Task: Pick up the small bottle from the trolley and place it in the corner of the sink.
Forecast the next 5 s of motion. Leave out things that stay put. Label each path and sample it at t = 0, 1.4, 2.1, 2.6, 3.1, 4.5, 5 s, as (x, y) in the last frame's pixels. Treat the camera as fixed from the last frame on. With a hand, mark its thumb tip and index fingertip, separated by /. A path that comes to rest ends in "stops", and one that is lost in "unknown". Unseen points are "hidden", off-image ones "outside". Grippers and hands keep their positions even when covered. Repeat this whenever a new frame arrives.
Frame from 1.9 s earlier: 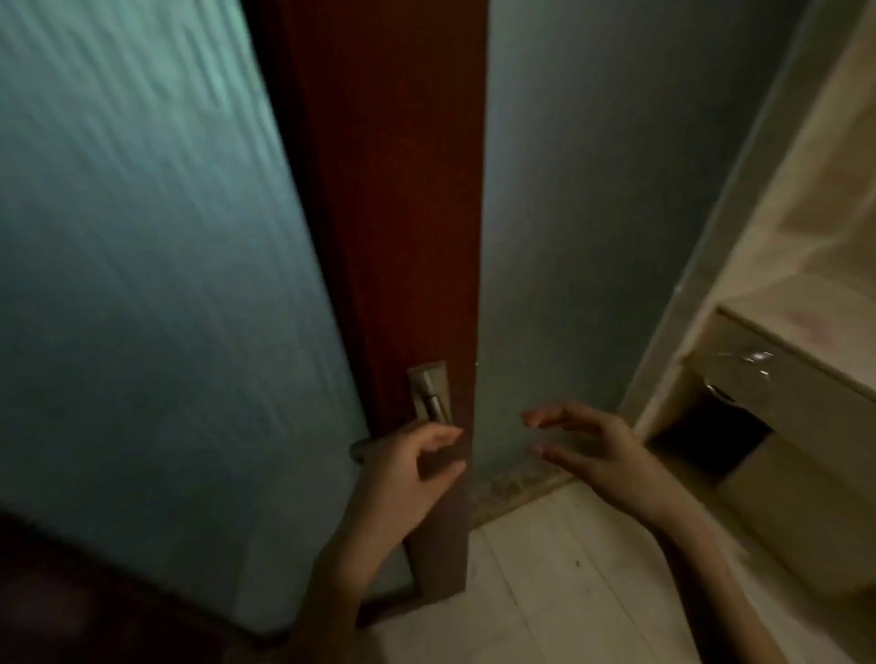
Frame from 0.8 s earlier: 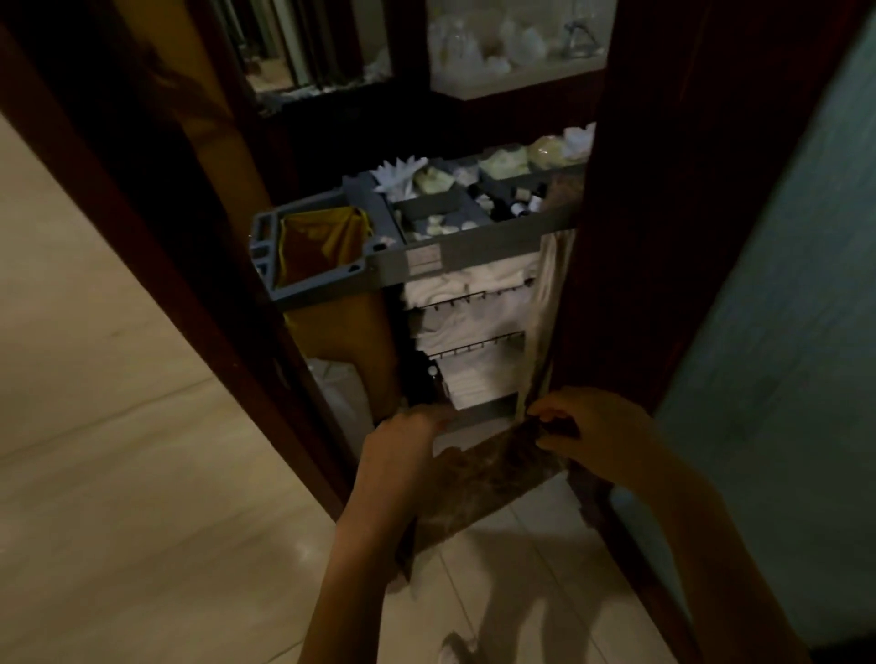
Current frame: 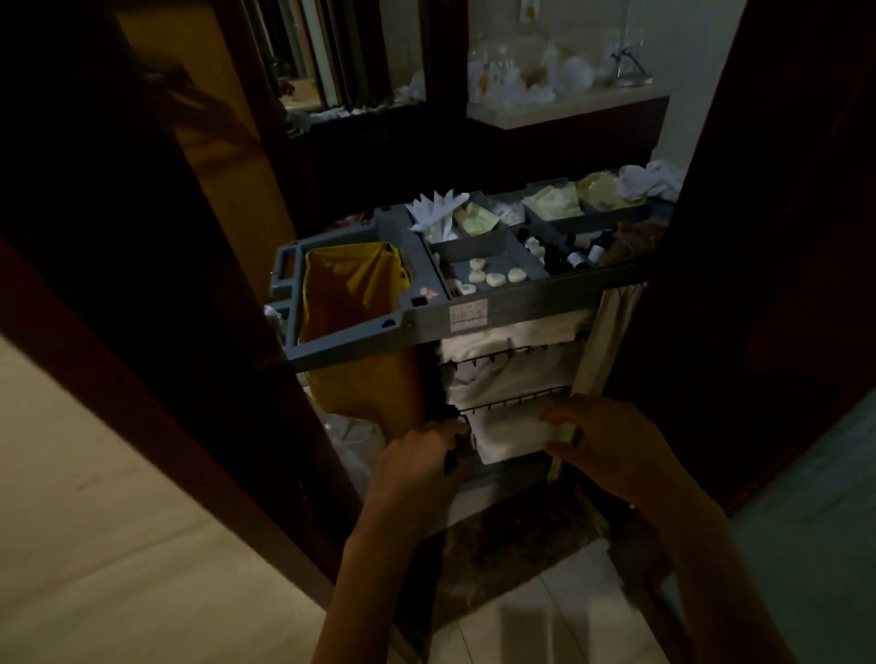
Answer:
small dark bottle with white label: hidden hidden hidden (578, 240) (562, 222) (528, 226) (532, 229)
small dark bottle with white label: hidden (576, 244) (576, 244) (576, 244) hidden (572, 234) (566, 228)
left hand: (469, 456)/(473, 434) (568, 296)/(566, 280) (563, 250)/(569, 237) (584, 244)/(582, 234) (572, 229)/(569, 229) (536, 231)/(535, 223) (540, 232)/(538, 227)
right hand: (541, 445)/(536, 415) (607, 285)/(599, 276) (600, 236)/(604, 221) (585, 237)/(585, 232) (561, 205)/(561, 201) (568, 236)/(567, 238) (571, 224)/(557, 225)

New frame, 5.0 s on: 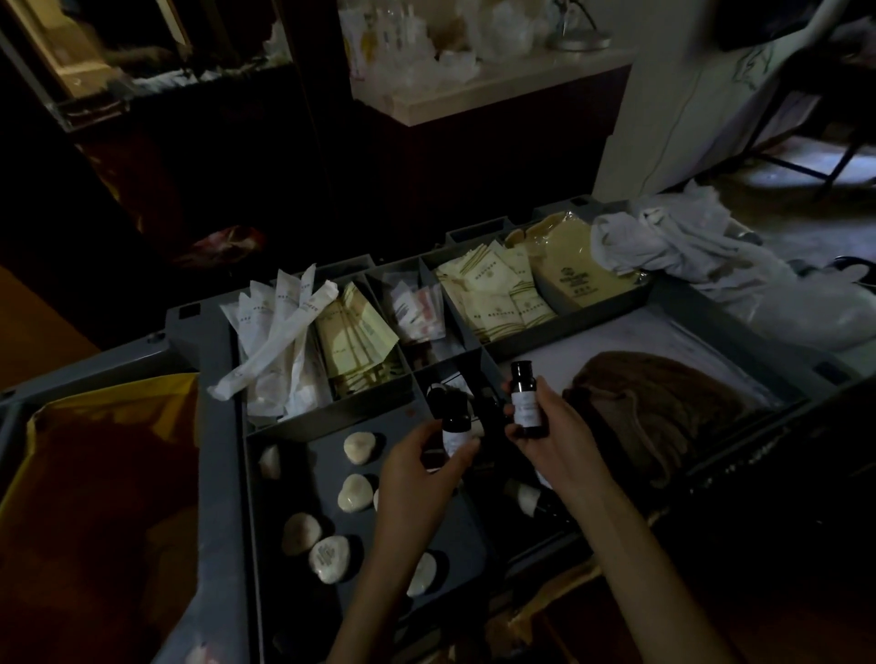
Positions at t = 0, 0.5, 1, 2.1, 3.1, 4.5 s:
small dark bottle with white label: (456, 430) (471, 431) (599, 488) hidden hidden hidden
small dark bottle with white label: (526, 400) (540, 411) (661, 507) hidden hidden hidden
left hand: (474, 439)/(469, 423) (486, 438)/(493, 434) (619, 520)/(628, 495) unknown
right hand: (533, 380)/(507, 383) (552, 390)/(519, 390) (672, 482)/(632, 449) unknown

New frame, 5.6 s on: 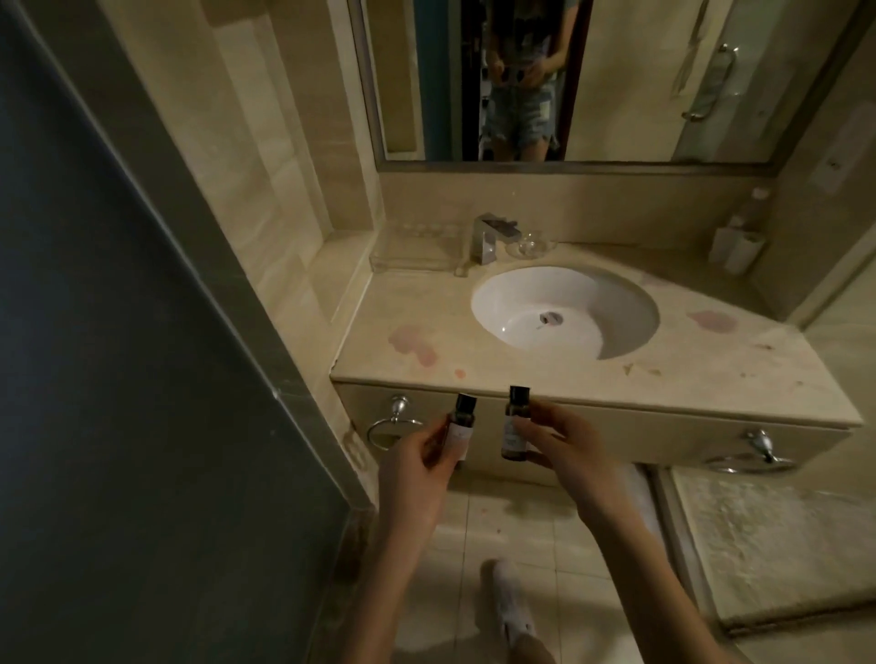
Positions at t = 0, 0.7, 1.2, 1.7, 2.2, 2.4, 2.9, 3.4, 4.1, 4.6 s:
small dark bottle with white label: (460, 429) (435, 290) (392, 231) (393, 216) (386, 221) (386, 222) (385, 221) (385, 224) (384, 220) (394, 207)
small dark bottle with white label: (516, 423) (485, 282) (430, 232) (416, 217) (412, 223) (401, 210) (386, 204) stops
left hand: (468, 436)/(459, 414) (437, 303)/(428, 298) (396, 244)/(391, 239) (399, 227)/(400, 228) (392, 229)/(389, 230) stops
right hand: (518, 417)/(516, 402) (486, 279)/(483, 273) (430, 229)/(430, 223) (418, 215)/(417, 212) (410, 221)/(412, 217) (400, 210)/(404, 205) (385, 204)/(385, 200) (400, 215)/(394, 212) (386, 225)/(384, 228) (393, 215)/(397, 211)

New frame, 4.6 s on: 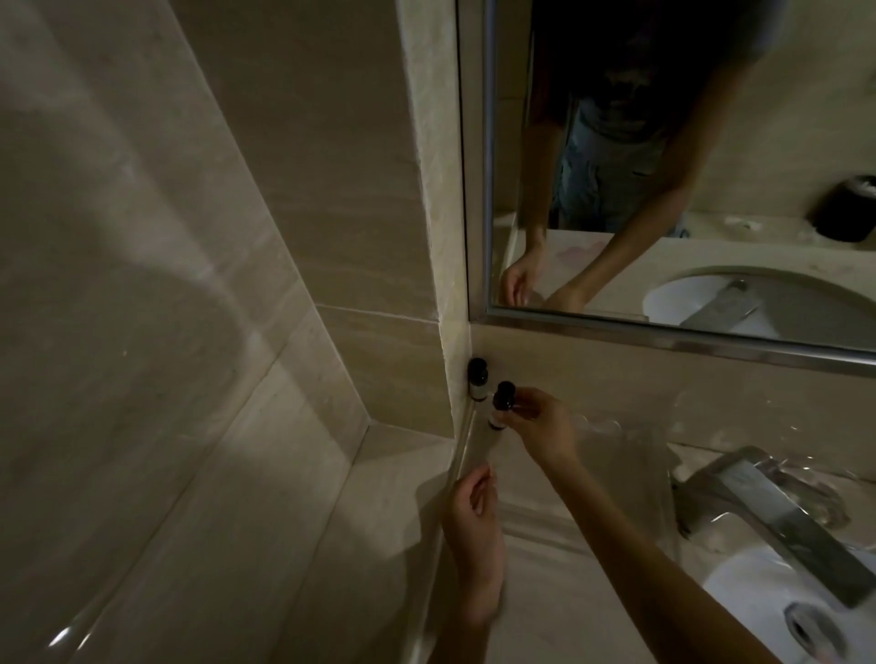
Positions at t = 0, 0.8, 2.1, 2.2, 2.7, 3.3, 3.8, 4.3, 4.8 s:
small dark bottle with white label: (501, 405) (497, 380) (501, 401) (501, 401) (501, 401) hidden hidden hidden hidden
left hand: (491, 480)/(485, 462) (490, 487)/(482, 464) outside outside unknown
right hand: (496, 412)/(503, 398) (497, 395)/(506, 387) outside outside unknown

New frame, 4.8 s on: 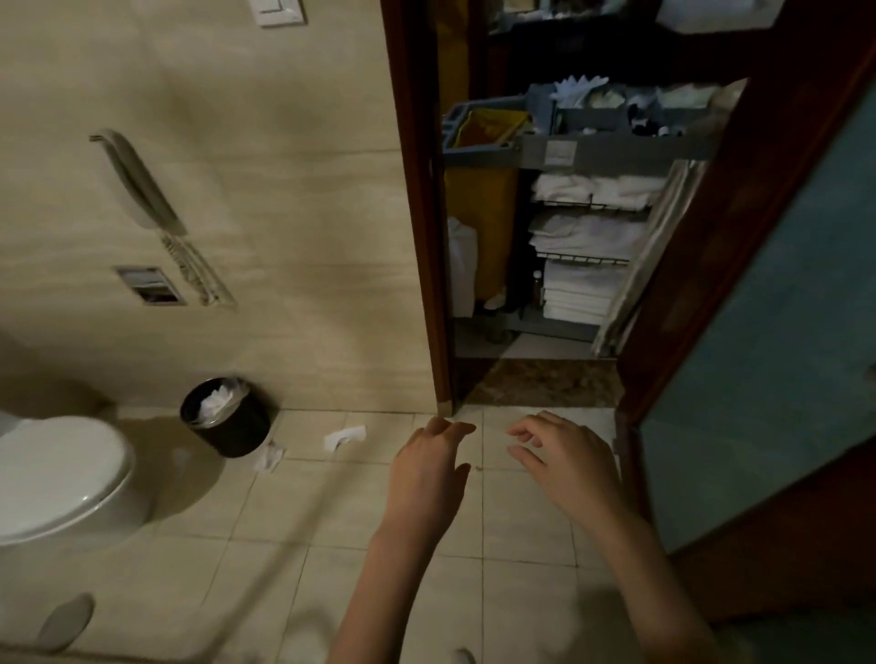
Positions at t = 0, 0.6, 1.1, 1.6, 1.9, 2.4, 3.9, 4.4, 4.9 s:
small dark bottle with white label: hidden hidden hidden hidden hidden hidden (634, 114) (636, 110) (640, 90)
left hand: (471, 451)/(478, 406) (488, 381)/(496, 347) (521, 256)/(531, 243) (547, 232)/(555, 225) (558, 210)/(565, 202) (587, 147)/(592, 135) (619, 114)/(623, 106) (627, 108)/(627, 97) (637, 96)/(635, 90)
right hand: (509, 442)/(504, 424) (528, 387)/(529, 379) (551, 250)/(549, 248) (578, 225)/(577, 225) (582, 206)/(582, 207) (603, 145)/(601, 142) (632, 119)/(635, 107) (631, 111)/(634, 109) (642, 90)/(642, 89)

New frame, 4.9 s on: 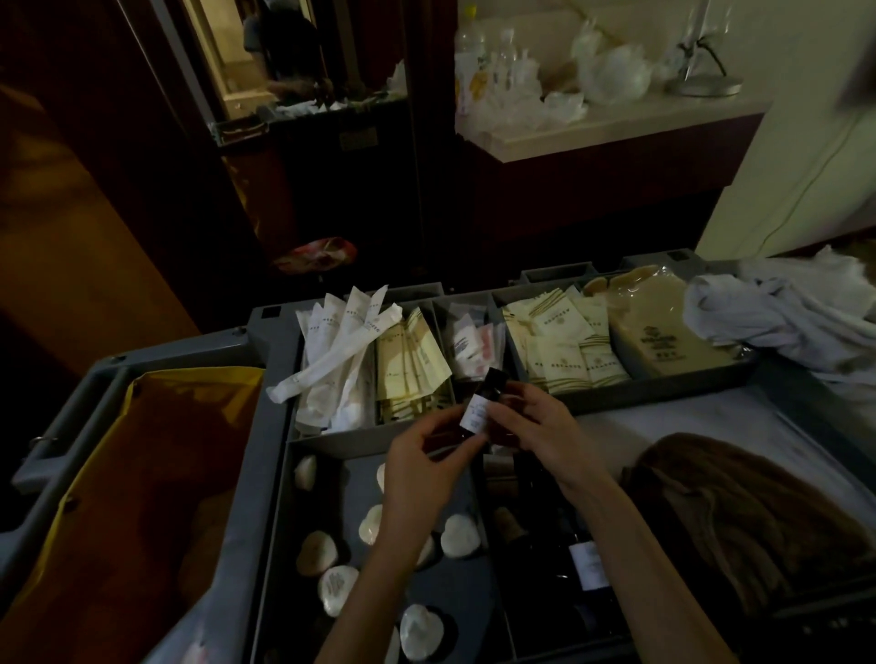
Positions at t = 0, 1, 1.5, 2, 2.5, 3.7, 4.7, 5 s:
small dark bottle with white label: (480, 405) (449, 457) (437, 465) (453, 465) (449, 452) (486, 440) outside hidden
small dark bottle with white label: (501, 465) (501, 465) (501, 465) (509, 469) (507, 438) (515, 440) outside hidden
left hand: (479, 436)/(469, 406) (453, 467)/(449, 451) (447, 476)/(435, 459) (456, 478)/(450, 461) (453, 465)/(449, 451) (494, 466)/(481, 437) outside unknown
right hand: (485, 407)/(483, 390) (496, 461)/(494, 434) (490, 465)/(498, 440) (494, 478)/(495, 444) (493, 453)/(513, 421) (512, 443)/(506, 415) outside unknown

